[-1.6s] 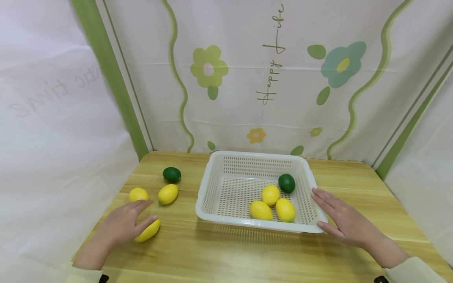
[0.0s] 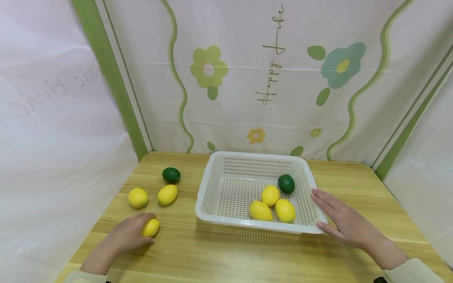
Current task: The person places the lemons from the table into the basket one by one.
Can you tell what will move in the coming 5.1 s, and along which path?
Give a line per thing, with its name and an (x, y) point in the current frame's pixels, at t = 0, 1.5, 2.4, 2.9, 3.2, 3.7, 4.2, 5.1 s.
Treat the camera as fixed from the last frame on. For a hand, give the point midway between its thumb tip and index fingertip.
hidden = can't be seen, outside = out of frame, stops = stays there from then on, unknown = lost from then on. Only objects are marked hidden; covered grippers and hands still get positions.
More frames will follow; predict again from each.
yellow lemon: (148, 229) (151, 221) (157, 203) (161, 194) (165, 189) (173, 182) (182, 175) (204, 171)
left hand: (152, 233) (155, 222) (160, 203) (163, 195) (166, 190) (176, 182) (184, 174) (209, 175)

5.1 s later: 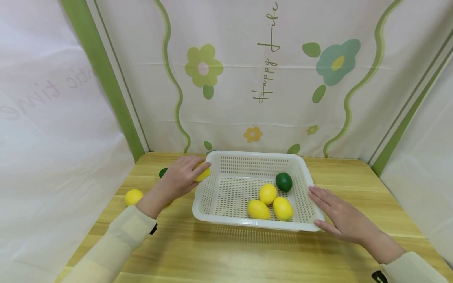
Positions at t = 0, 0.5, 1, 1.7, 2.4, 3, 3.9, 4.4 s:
yellow lemon: (201, 171) (212, 172) (219, 174) (226, 177) (230, 180) (229, 183) (228, 178) (227, 178)
left hand: (206, 175) (215, 176) (223, 177) (230, 180) (233, 183) (232, 187) (226, 182) (224, 182)

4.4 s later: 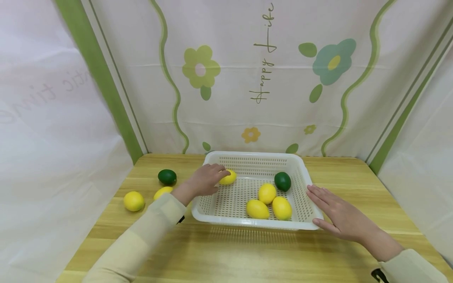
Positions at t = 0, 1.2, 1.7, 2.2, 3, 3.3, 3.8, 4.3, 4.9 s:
left hand: (223, 182) (199, 173) (186, 175) (175, 182) (168, 192) (169, 194) stops

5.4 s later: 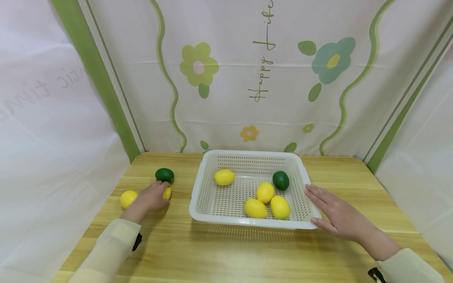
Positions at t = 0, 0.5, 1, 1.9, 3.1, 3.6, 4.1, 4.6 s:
yellow lemon: (163, 194) (163, 193) (165, 187) (170, 175) (179, 162) (195, 161) (209, 163) (220, 168)
left hand: (167, 195) (167, 193) (169, 188) (171, 175) (182, 164) (198, 163) (214, 167) (224, 171)

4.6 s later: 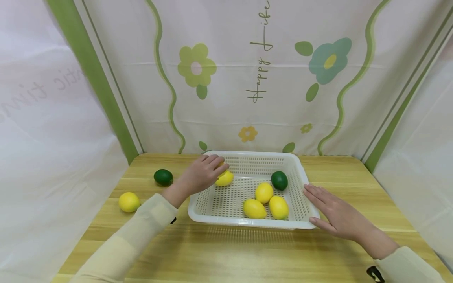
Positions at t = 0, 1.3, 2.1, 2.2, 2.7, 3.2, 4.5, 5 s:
yellow lemon: (219, 168) (235, 180) (236, 186) (237, 189) (248, 176) stops
left hand: (223, 172) (238, 182) (240, 189) (240, 187) (236, 187) (234, 186) (213, 177) (193, 176)

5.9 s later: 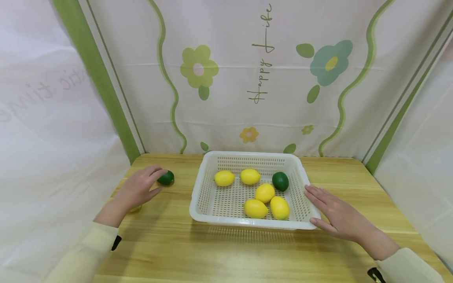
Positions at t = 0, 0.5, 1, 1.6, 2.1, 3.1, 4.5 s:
yellow lemon: (134, 207) (134, 207) (134, 207) (132, 204) (133, 204) (133, 203) (136, 198)
left hand: (162, 182) (148, 188) (140, 196) (138, 204) (136, 205) (136, 203) (138, 197)

